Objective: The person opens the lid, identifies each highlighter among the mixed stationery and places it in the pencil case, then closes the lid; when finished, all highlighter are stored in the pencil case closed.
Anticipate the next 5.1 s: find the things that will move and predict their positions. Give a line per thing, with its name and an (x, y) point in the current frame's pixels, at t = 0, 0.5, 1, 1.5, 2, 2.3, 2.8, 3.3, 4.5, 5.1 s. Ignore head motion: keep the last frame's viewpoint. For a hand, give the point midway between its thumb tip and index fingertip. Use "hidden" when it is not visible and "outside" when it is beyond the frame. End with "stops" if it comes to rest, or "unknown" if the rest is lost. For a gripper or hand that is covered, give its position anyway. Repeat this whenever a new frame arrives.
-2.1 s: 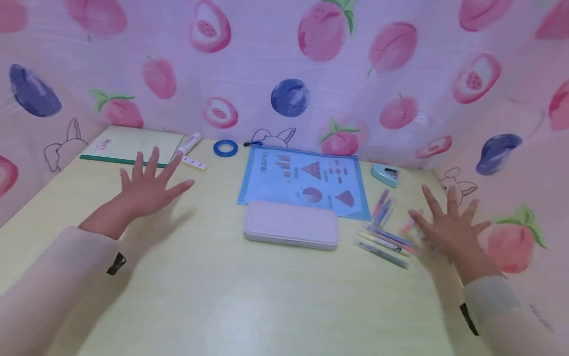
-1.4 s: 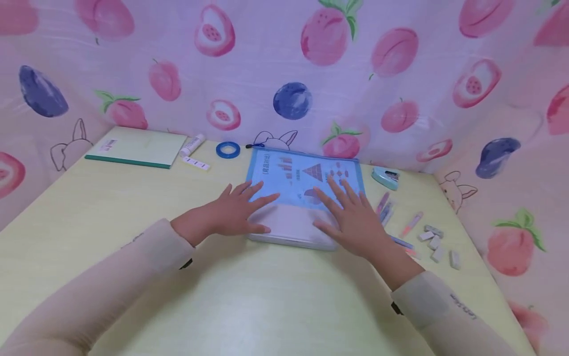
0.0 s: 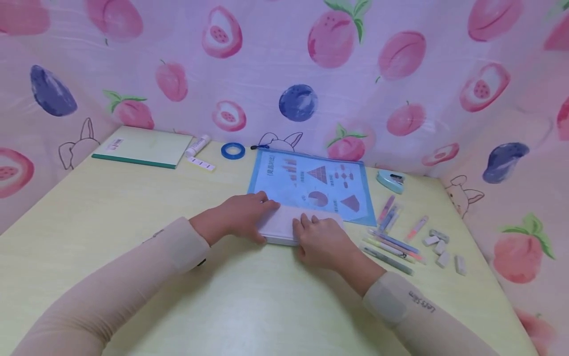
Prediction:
pale lilac pencil case: (297, 226) (298, 225) (299, 224) (298, 220) (298, 216) stops
gray-green highlighter: (388, 260) (388, 260) (388, 260) (388, 260) (388, 260) (388, 260) (388, 260) (383, 256) (338, 222) (291, 213)
left hand: (275, 221) (277, 220) (270, 208) (265, 201) stops
right hand: (294, 230) (298, 223) (302, 219) (315, 195) (312, 191) (320, 195) (362, 223) (386, 256) (342, 225) (300, 218)

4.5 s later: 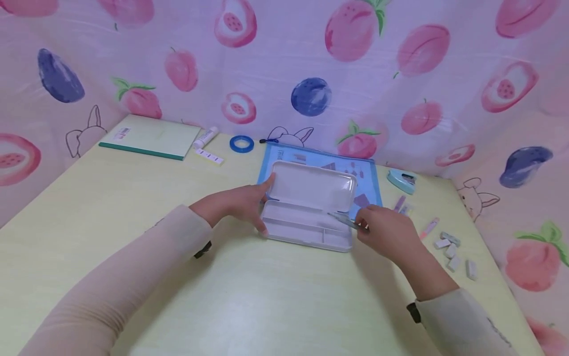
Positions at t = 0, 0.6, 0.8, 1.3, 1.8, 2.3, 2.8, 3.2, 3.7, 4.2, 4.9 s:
gray-green highlighter: (349, 222) (300, 211) (296, 216) (290, 211) stops
yellow highlighter: (400, 251) (400, 251) (400, 251) (400, 251) (400, 251) (400, 250) (400, 250) (399, 250) (393, 248) (366, 226) (307, 214)
right hand: (352, 225) (309, 216) (303, 215) (296, 212) (305, 218) (356, 232) (397, 250) (397, 254) (394, 250) (366, 231) (318, 219)

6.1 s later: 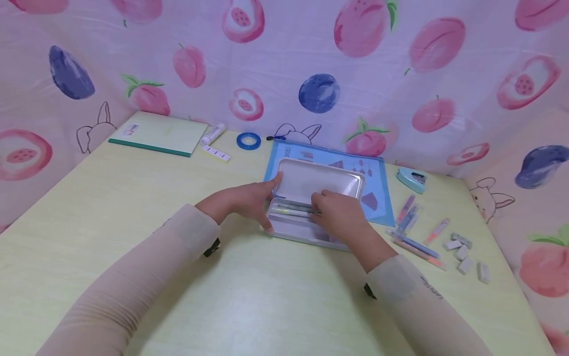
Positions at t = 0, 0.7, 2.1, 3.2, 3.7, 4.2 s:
orange highlighter: (419, 254) hidden (409, 252) (310, 214) (300, 216) (297, 216)
right hand: (311, 213) (373, 232) (408, 255) (328, 221) (307, 219) (302, 219)

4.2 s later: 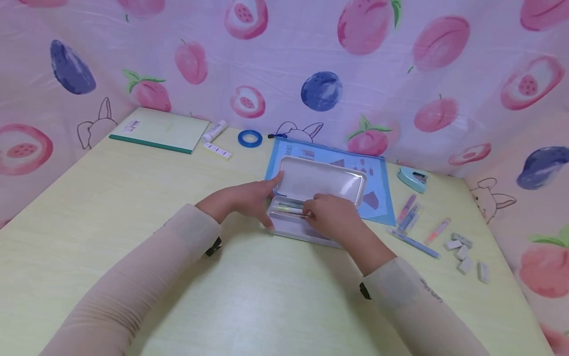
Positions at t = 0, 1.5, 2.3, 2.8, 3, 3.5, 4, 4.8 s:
blue highlighter: (416, 244) (410, 245) (375, 223) (326, 216) (319, 214) (320, 217) stops
right hand: (303, 217) (405, 245) (371, 224) (333, 218) (327, 217) (325, 218) (353, 216) (412, 230)

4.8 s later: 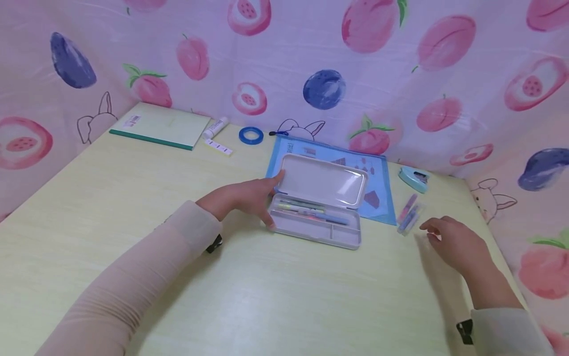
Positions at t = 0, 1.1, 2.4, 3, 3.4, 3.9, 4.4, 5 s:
coral pink highlighter: hidden (434, 234) (347, 199) (325, 207) (331, 209) stops
right hand: (413, 230) (418, 234) (332, 201) (319, 210) (335, 212) (381, 215) (392, 224) (388, 223)

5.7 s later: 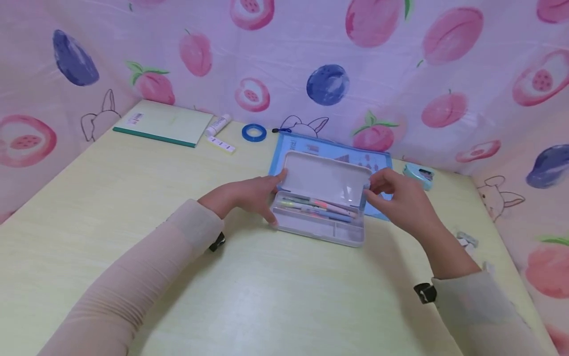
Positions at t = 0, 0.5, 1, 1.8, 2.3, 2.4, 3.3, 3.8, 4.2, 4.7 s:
blue highlighter with clear cap: (365, 197) (345, 203) (328, 210) (331, 214) stops
pale translucent highlighter: (419, 217) (419, 217) (419, 217) (419, 217) (413, 217) (412, 217) (403, 217) (351, 186) (315, 196) (307, 204)
right hand: (360, 190) (334, 203) (320, 213) (357, 220) (414, 237) (421, 240) (390, 218) (345, 189) (310, 198) (320, 201)

